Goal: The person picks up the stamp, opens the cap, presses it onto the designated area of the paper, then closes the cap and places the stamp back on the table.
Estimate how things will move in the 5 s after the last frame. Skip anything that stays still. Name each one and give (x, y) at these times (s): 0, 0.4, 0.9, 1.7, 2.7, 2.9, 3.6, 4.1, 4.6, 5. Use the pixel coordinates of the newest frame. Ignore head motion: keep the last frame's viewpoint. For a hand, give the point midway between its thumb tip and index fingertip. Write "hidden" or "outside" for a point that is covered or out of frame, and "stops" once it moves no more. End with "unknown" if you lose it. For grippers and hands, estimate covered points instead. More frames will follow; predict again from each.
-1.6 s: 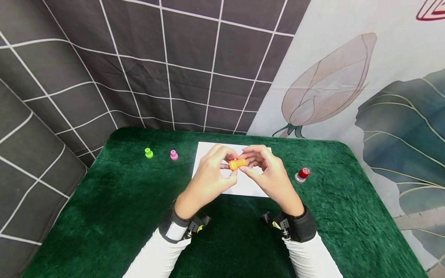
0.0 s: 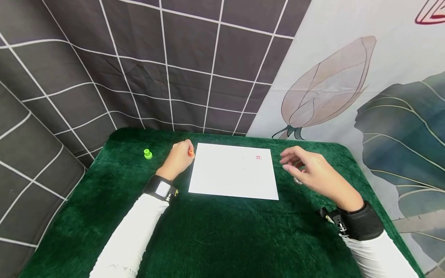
red-handled stamp: (303, 176) (303, 176) (303, 176) (303, 175) (278, 157) (273, 156) (263, 162) (262, 164) (290, 155) (283, 156)
gray stamp cap: (298, 181) (298, 181) (298, 181) (299, 181) (266, 157) (258, 155) (247, 159) (246, 161) (208, 141) (206, 141)
left hand: (194, 152) (192, 157) (202, 151) (214, 176) (232, 157) (241, 156) (252, 160) (249, 161) (213, 141) (210, 142)
right hand: (286, 162) (304, 157) (304, 165) (303, 177) (279, 160) (273, 159) (263, 165) (262, 167) (293, 158) (286, 158)

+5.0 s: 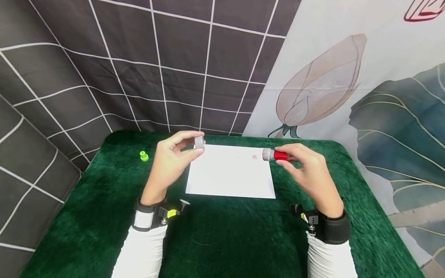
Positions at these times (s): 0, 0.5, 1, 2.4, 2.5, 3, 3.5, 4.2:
red-handled stamp: (276, 155) (261, 164) (257, 165) (256, 166) (256, 166) (265, 152) (259, 155) (250, 160)
gray stamp cap: (199, 142) (197, 142) (197, 143) (203, 145) (203, 145) (211, 148) (230, 156) (234, 160)
left hand: (204, 143) (202, 143) (203, 144) (208, 146) (208, 146) (216, 149) (236, 158) (240, 161)
right hand: (281, 157) (266, 164) (259, 164) (259, 168) (259, 168) (268, 153) (263, 157) (250, 162)

